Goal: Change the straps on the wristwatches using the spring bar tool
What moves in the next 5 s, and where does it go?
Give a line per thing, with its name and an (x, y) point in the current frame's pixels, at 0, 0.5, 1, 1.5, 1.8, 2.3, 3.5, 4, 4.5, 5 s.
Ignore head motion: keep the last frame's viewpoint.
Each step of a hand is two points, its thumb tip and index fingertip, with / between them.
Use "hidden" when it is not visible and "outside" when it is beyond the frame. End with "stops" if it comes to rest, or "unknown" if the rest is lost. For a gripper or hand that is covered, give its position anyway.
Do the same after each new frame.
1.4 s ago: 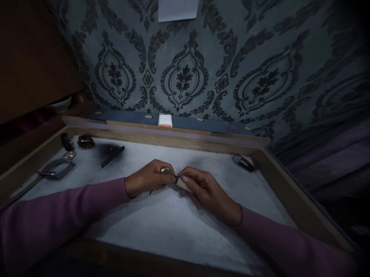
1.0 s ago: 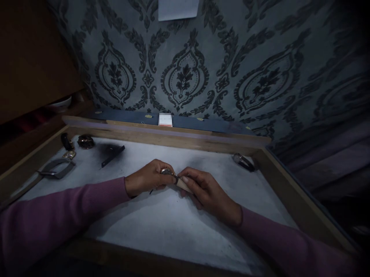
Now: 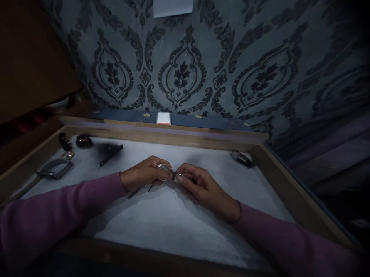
left hand: (177, 178)/(169, 177) (180, 172)/(164, 176) (184, 170)/(168, 177) (183, 166)/(167, 176) (182, 165)/(171, 176) (181, 168)/(170, 178) (176, 184)/(168, 182) (176, 183)/(167, 181) (177, 184)/(166, 182) (174, 189)/(169, 183)
right hand: (173, 176)/(177, 181) (174, 175)/(176, 178) (175, 174)/(173, 172) (176, 174)/(174, 175) (176, 174)/(177, 177) (176, 173)/(175, 176) (176, 177)/(177, 183) (175, 176)/(176, 183) (174, 176)/(177, 181) (175, 174)/(176, 179)

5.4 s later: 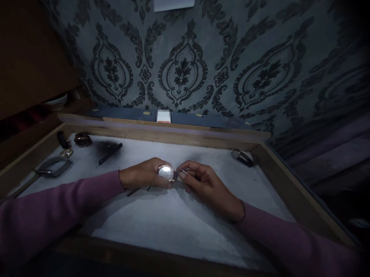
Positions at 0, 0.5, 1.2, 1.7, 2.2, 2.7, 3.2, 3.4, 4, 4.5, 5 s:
thin metal spring bar tool: (184, 172) (185, 171) (186, 171) (186, 171) (186, 171) (186, 171) (185, 174) (185, 173) (185, 174) (187, 169) (190, 166)
right hand: (176, 173)/(175, 175) (178, 172)/(178, 173) (180, 171)/(180, 177) (179, 171)/(181, 178) (180, 173)/(182, 179) (180, 172)/(182, 179) (181, 174)/(180, 182) (180, 174)/(179, 179) (179, 174)/(182, 180) (179, 171)/(178, 174) (181, 166)/(181, 169)

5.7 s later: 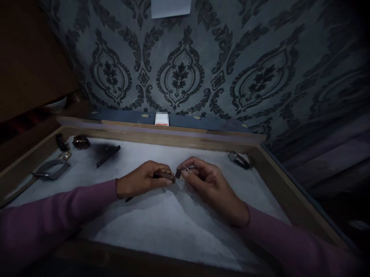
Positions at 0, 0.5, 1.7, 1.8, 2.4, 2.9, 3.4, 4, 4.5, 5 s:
thin metal spring bar tool: (187, 169) (187, 169) (185, 172) (184, 172) (182, 174) (180, 175) (181, 175) (180, 176) (182, 171) hidden
right hand: (179, 169)/(179, 173) (180, 169)/(179, 173) (181, 173)/(179, 180) (180, 173)/(178, 180) (179, 176)/(178, 184) (178, 176)/(176, 183) (177, 178)/(177, 182) (176, 177)/(176, 182) (178, 171)/(178, 175) (176, 173)/(176, 185)

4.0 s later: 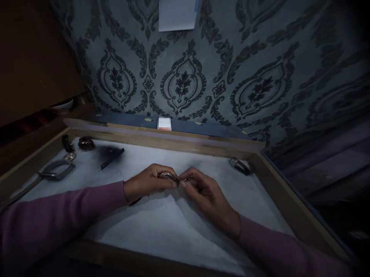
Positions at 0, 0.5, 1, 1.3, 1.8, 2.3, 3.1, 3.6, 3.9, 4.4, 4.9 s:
right hand: (180, 181)/(180, 186) (183, 175)/(182, 179) (181, 177)/(180, 189) (180, 176)/(180, 189) (179, 178)/(179, 188) (179, 180)/(179, 190) (180, 183)/(179, 195) stops

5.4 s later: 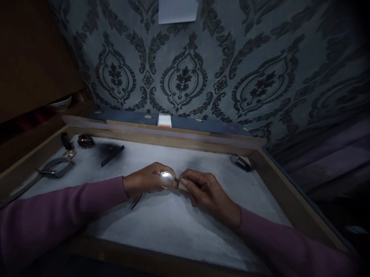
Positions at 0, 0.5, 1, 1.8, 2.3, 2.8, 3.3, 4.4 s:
round rose-gold wristwatch: (167, 178) (166, 176) (167, 177) (166, 177) (167, 179) (168, 178) (157, 185) (152, 182)
brown leather strap with beige lining: (183, 185) (182, 186) (182, 185) (180, 183) (180, 185) (181, 179) (177, 184) (172, 179)
thin metal spring bar tool: hidden hidden hidden (186, 181) (187, 181) (182, 175) hidden (170, 170)
left hand: (182, 185)/(172, 186) (182, 186)/(173, 187) (178, 189)/(171, 187) (177, 187)/(169, 185) (176, 189)/(167, 189) (172, 188)/(167, 185) (143, 183)/(149, 171) (140, 175)/(140, 177)
right hand: (180, 179)/(181, 192) (179, 179)/(180, 190) (179, 179)/(180, 189) (175, 183)/(179, 189) (175, 181)/(179, 190) (178, 176)/(181, 185) (183, 173)/(187, 183) (180, 183)/(176, 178)

